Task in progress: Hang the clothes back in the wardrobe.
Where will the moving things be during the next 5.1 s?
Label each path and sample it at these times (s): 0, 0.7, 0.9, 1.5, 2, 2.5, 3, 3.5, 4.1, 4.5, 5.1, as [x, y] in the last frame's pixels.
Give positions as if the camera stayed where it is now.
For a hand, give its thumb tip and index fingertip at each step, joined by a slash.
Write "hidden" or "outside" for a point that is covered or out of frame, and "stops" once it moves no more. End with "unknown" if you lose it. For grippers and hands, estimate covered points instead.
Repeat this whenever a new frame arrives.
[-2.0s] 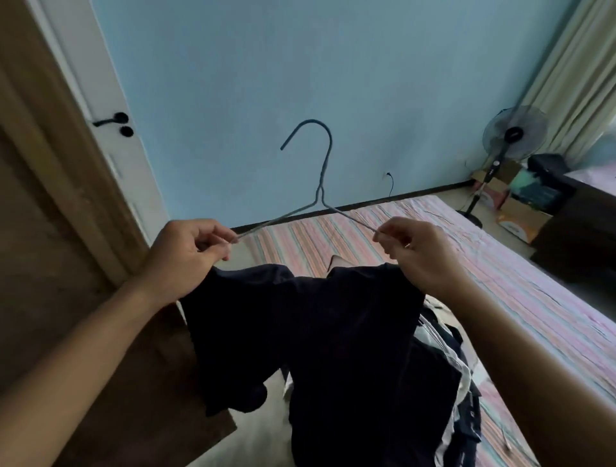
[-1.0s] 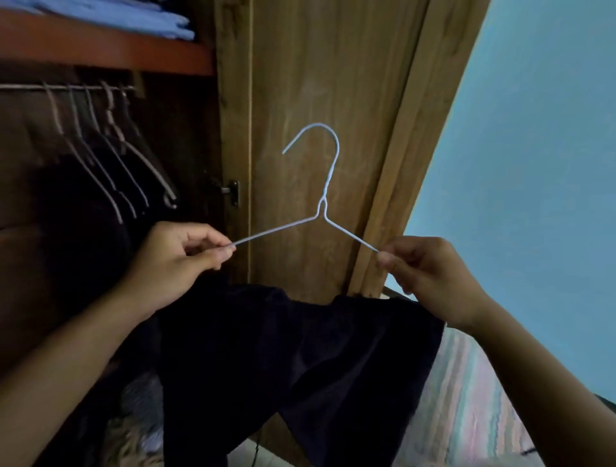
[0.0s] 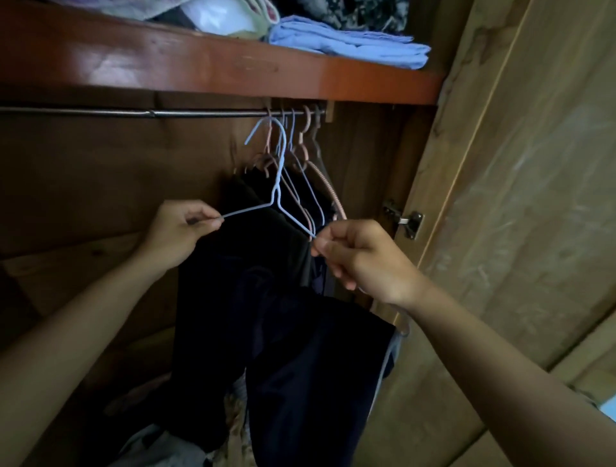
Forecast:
dark grey-striped trousers on wire hanger: [269, 327] [249, 268] [246, 266] [242, 268] [253, 271] stops
left hand: [216, 223]/[223, 221] [201, 173]/[213, 167] [208, 165]/[217, 158] [209, 172]/[216, 165] [233, 187]/[234, 181] [276, 241]/[268, 228] [333, 291]/[336, 258] [464, 382]/[479, 341] outside outside outside
right hand: [321, 238]/[318, 255] [259, 173]/[250, 184] [260, 166]/[252, 173] [253, 167]/[253, 170] [261, 198]/[267, 202] [323, 241]/[321, 232] [399, 298]/[389, 274] [572, 445]/[569, 403] outside unknown

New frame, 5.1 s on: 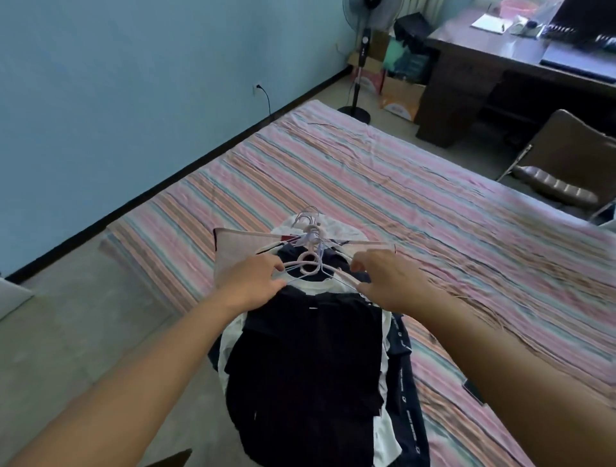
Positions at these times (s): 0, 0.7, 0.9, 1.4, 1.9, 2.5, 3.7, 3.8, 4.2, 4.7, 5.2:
black trousers on blue wire hanger: [308, 371] [308, 371] [308, 371] [311, 360] [307, 370] outside hidden hidden hidden hidden hidden
left hand: [287, 278]/[284, 269] [286, 285]/[283, 274] [292, 290]/[288, 282] [286, 280]/[286, 283] [248, 285]/[250, 288] [35, 428]/[36, 423] unknown
right hand: [361, 278]/[353, 267] [358, 282]/[355, 274] [356, 290]/[352, 282] [361, 283]/[357, 282] [348, 272]/[340, 275] [264, 343]/[251, 347] unknown

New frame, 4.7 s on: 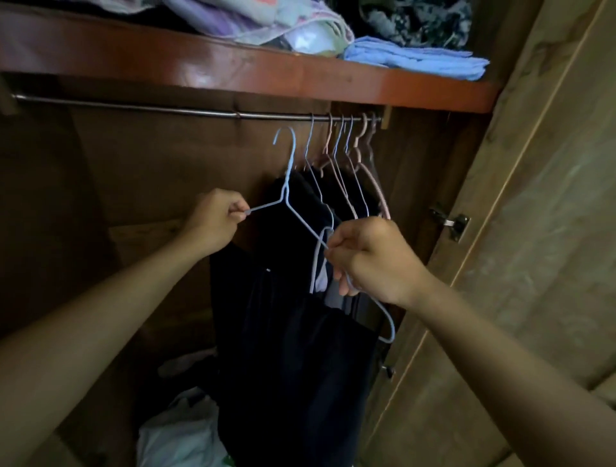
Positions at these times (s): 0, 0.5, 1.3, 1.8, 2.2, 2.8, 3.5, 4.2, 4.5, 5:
black trousers on blue wire hanger: [284, 337] [262, 265] [284, 249] [302, 248] stops
left hand: [242, 214]/[249, 216] [230, 189]/[236, 186] [254, 168]/[258, 161] [274, 173]/[273, 169] [316, 180]/[311, 188] [437, 287]/[436, 262] outside outside unknown
right hand: [338, 250]/[337, 263] [292, 186]/[292, 200] [303, 168]/[297, 179] [307, 182]/[312, 194] [344, 213]/[352, 223] [459, 302]/[456, 291] outside unknown

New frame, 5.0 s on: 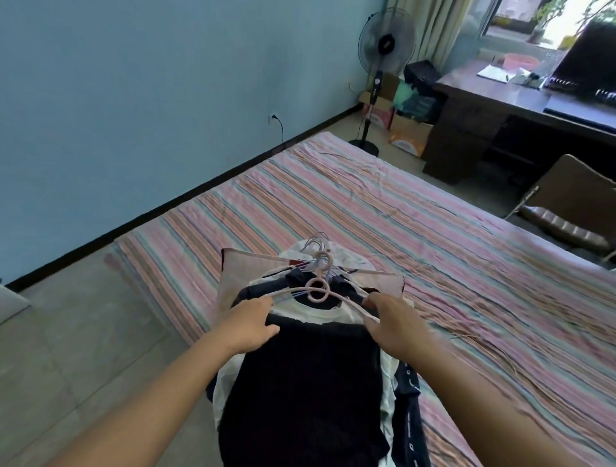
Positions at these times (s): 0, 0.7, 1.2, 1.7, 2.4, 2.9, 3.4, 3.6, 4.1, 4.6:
black trousers on pink plastic hanger: [303, 390] [303, 390] [307, 389] [304, 388] [224, 447] outside hidden hidden hidden hidden
left hand: [280, 325]/[273, 304] [275, 304]/[270, 282] [272, 305]/[273, 301] [247, 314]/[252, 313] outside unknown
right hand: [365, 313]/[362, 302] [356, 314]/[352, 298] [355, 308]/[354, 311] [356, 313]/[355, 311] [287, 364]/[278, 363] unknown

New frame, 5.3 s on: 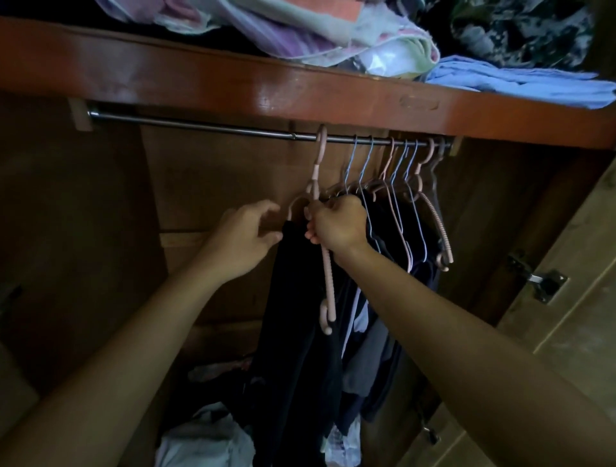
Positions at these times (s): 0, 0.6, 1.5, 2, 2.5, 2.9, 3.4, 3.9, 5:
black trousers on pink plastic hanger: [298, 332] [305, 298] [312, 309] stops
left hand: [282, 231]/[281, 202] [278, 175]/[266, 119] [319, 231]/[319, 214] [396, 386]/[388, 331] outside/[545, 463] outside outside unknown
right hand: [311, 203]/[309, 222] [327, 170]/[324, 186] [357, 247]/[357, 253] [453, 413]/[451, 380] outside outside unknown

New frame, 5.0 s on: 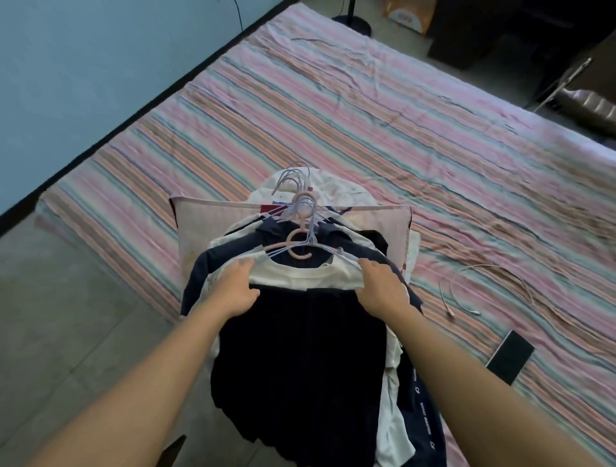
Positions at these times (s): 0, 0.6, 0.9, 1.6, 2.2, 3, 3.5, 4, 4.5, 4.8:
black drawstring trousers on wire hanger: [303, 361] [305, 368] [303, 367] [265, 424] outside outside hidden hidden hidden hidden
left hand: [258, 290]/[250, 259] [242, 279]/[244, 280] [224, 300]/[229, 302] outside unknown
right hand: [362, 287]/[360, 271] [360, 276]/[354, 279] [362, 290]/[360, 296] outside unknown

